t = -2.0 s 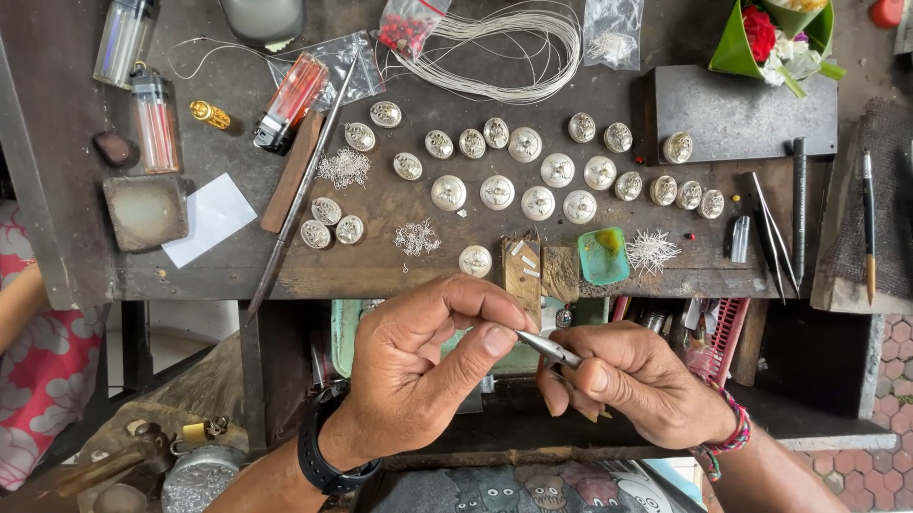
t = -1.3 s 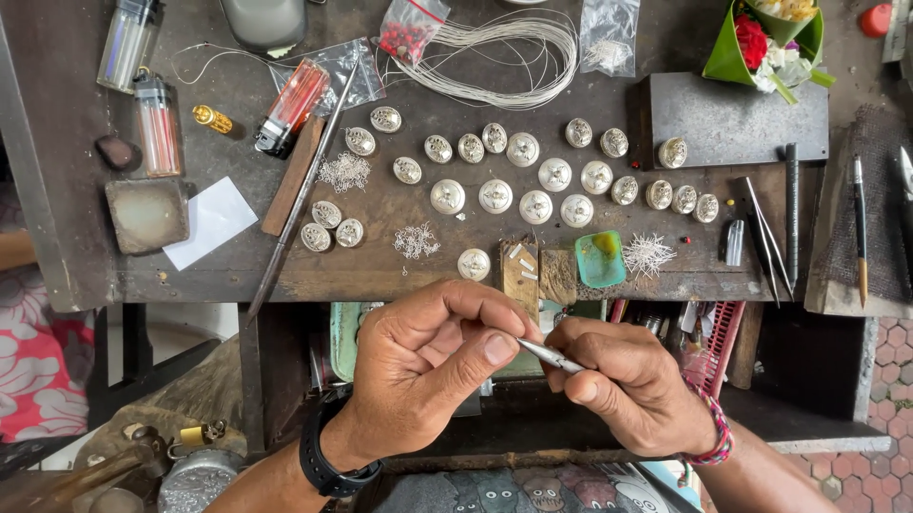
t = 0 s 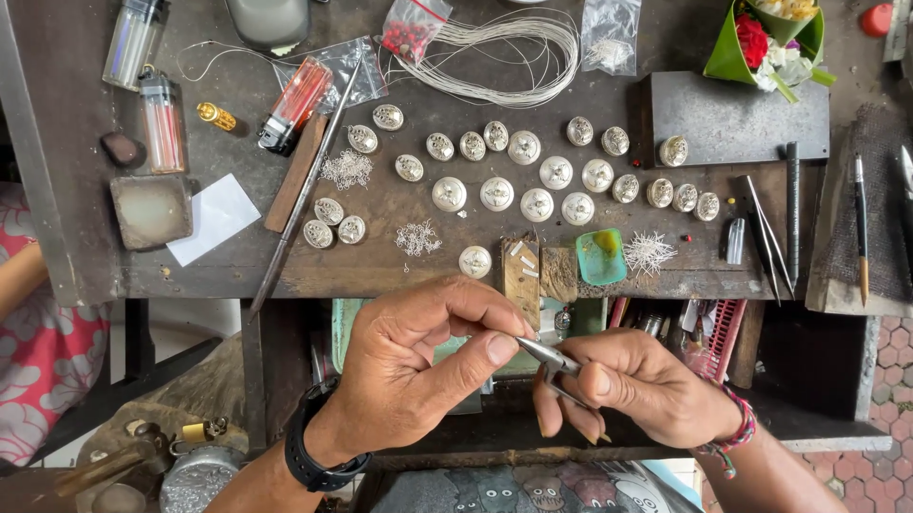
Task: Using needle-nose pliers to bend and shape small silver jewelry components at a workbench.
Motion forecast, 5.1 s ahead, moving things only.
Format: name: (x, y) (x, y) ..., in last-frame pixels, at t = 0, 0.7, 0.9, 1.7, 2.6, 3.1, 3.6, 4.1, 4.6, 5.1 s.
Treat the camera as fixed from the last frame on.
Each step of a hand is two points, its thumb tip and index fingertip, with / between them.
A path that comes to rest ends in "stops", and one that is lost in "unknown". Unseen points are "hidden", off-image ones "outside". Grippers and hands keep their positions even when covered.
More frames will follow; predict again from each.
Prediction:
steel needle-nose pliers: (565, 363) (559, 346) (557, 343) (555, 346) (587, 360) (582, 355) (568, 362) (559, 362) stops
short silver wire piece: hidden (512, 323) (512, 324) (508, 321) (526, 341) (524, 335) (520, 333) stops
left hand: (506, 340)/(518, 332) (507, 326)/(520, 312) (509, 327)/(519, 313) (502, 325)/(515, 314) (513, 331)/(542, 332) (517, 334)/(537, 324) (515, 331)/(528, 324) stops
right hand: (588, 380)/(571, 427) (564, 369)/(575, 356) (559, 368)/(573, 346) (558, 373)/(570, 358) (610, 379)/(626, 385) (596, 378)/(601, 382) (579, 381)/(589, 381) (566, 382)/(574, 376) (571, 385)/(577, 382) (567, 387)/(577, 385)

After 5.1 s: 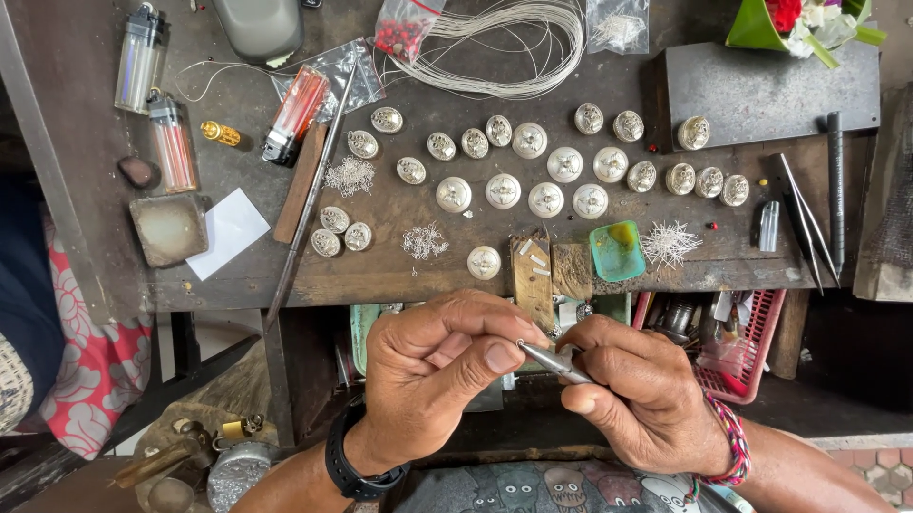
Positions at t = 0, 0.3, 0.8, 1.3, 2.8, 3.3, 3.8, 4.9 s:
steel needle-nose pliers: (568, 369) (567, 369) (557, 357) (552, 371) (561, 374) (562, 376) (558, 377) (550, 375)
short silver wire piece: (519, 343) (520, 343) (506, 328) (499, 340) hidden hidden hidden (499, 342)
left hand: (512, 347)/(524, 337) (516, 347)/(524, 337) (494, 332)/(506, 327) (483, 324)/(505, 334) (487, 332)/(504, 328) (491, 332)/(502, 333) (492, 337)/(498, 335) (480, 356)/(493, 323)
right hand: (576, 397)/(590, 391) (576, 396)/(588, 386) (566, 383)/(583, 376) (568, 394)/(559, 418) (587, 392)/(600, 442) (586, 391)/(596, 445) (578, 401)/(591, 437) (566, 401)/(557, 428)

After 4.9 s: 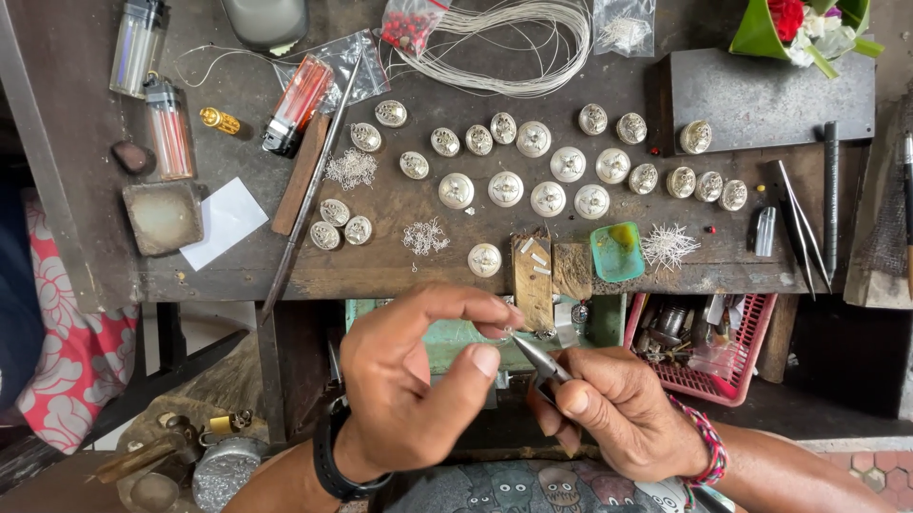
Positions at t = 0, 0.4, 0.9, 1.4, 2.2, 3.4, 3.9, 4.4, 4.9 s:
steel needle-nose pliers: (552, 370) (551, 365) (553, 343) (553, 342) (552, 349) (555, 344) (557, 344) (558, 345) (551, 353)
short silver wire piece: (504, 335) (501, 330) (510, 313) (509, 312) (508, 320) (511, 317) (510, 314) (509, 310) hidden
left hand: (488, 347)/(501, 315) (490, 322)/(503, 325) (496, 314)/(512, 311) (498, 314)/(513, 311) (494, 309)/(513, 320) (499, 314)/(514, 311) (501, 316)/(513, 308) (503, 312)/(508, 311) (357, 270)/(368, 285)
right hand: (569, 395)/(557, 423) (566, 391)/(556, 422) (556, 371)/(569, 361) (555, 370)/(567, 362) (557, 374)/(567, 365) (560, 373)/(568, 360) (566, 369)/(568, 375) (565, 367)/(579, 379) (558, 383)/(573, 384)

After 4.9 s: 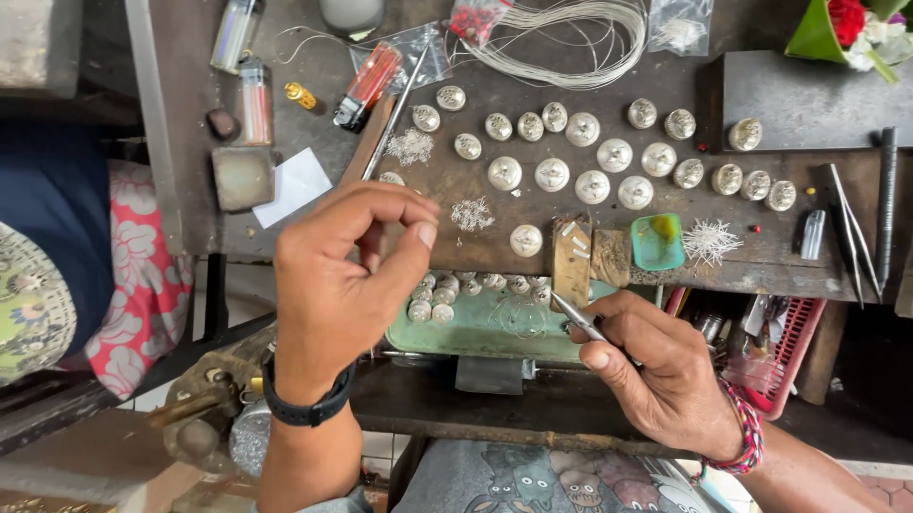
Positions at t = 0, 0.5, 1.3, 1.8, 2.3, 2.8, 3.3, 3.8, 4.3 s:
steel needle-nose pliers: (588, 326) (577, 337) (598, 344) (717, 311) (896, 181) (757, 233) (761, 221) (817, 212) (814, 211)
left hand: (421, 226)/(431, 238) (449, 216)/(449, 216) (507, 241)/(498, 239) (553, 309)/(530, 308) (569, 285)/(548, 280) (543, 306)/(524, 331) (530, 331)/(525, 318) (533, 316)/(514, 337) (532, 326)/(515, 328)
right hand: (594, 352)/(607, 359) (585, 364)/(597, 359) (610, 380)/(619, 364) (673, 334)/(669, 316) (818, 210)/(886, 235) (761, 239)/(799, 246) (762, 227)/(810, 234) (789, 214)/(843, 236) (777, 209)/(851, 240)

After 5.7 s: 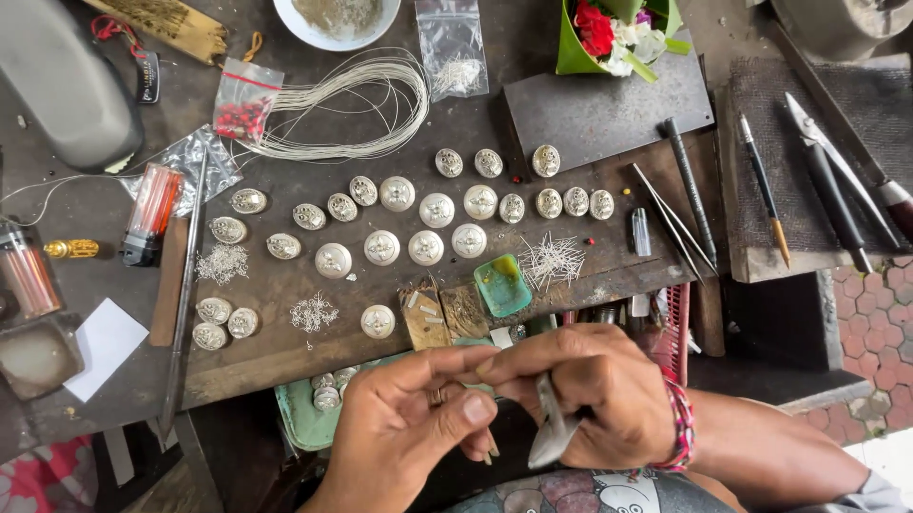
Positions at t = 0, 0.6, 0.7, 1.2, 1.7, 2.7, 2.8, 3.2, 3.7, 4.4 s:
steel needle-nose pliers: (553, 425) (563, 408) (554, 402) (457, 375) (439, 428) (436, 420) (440, 414) (432, 416) (434, 432) (436, 415)
short silver wire piece: hidden hidden (458, 401) (388, 419) (379, 421) (374, 419) (376, 415) (370, 422) (372, 432) (376, 423)
left hand: (491, 402)/(502, 358) (451, 407)/(465, 387) (444, 403)/(462, 396) (372, 411)/(379, 398) (337, 439)/(350, 428) (334, 444)/(342, 430) (336, 441)/(343, 427) (320, 455)/(335, 438) (330, 451)/(350, 437) (330, 466)/(334, 446)
right hand: (504, 404)/(556, 390) (483, 395)/(470, 377) (490, 394)/(531, 390) (482, 421)/(460, 419) (452, 431)/(489, 460) (442, 455)/(473, 433) (443, 452)/(467, 418) (435, 455)/(460, 418) (445, 460)/(488, 476) (431, 458)/(467, 420)

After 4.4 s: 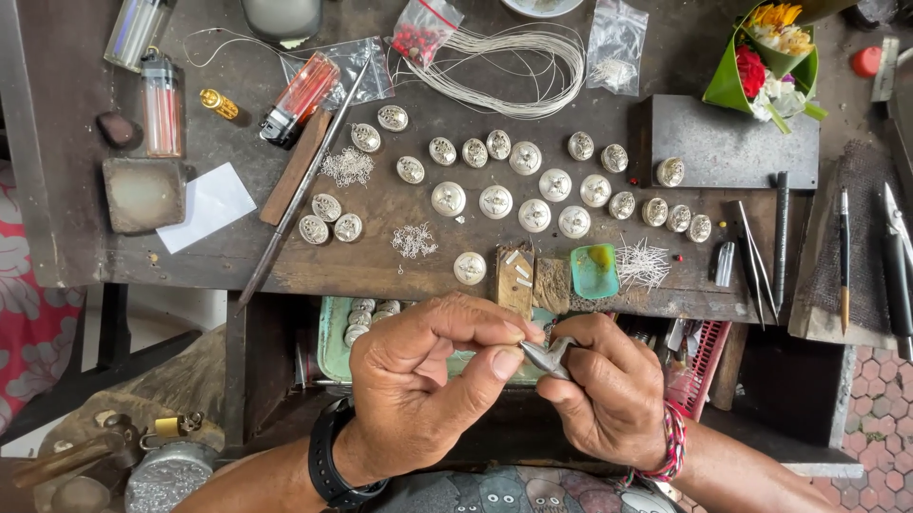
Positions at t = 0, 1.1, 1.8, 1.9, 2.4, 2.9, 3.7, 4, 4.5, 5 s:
steel needle-nose pliers: (551, 359) (564, 364) (556, 361) (556, 363) (566, 356) (576, 338) (574, 337) (579, 354) (585, 360) (571, 358)
left hand: (509, 357)/(512, 342) (524, 355)/(530, 342) (514, 348)/(517, 343) (514, 348)/(519, 348) (512, 329)/(518, 331) (494, 293)/(498, 289) (450, 274)/(459, 251) (511, 333)/(540, 322) (521, 338)/(546, 332) (521, 335)/(536, 326)
right hand: (553, 391)/(568, 375) (566, 391)/(584, 370) (548, 388)/(572, 364) (559, 392)/(564, 367) (587, 381)/(583, 372) (593, 363)/(594, 363) (593, 359)/(589, 367) (601, 376)/(595, 389) (605, 380)/(604, 395) (583, 382)/(589, 382)

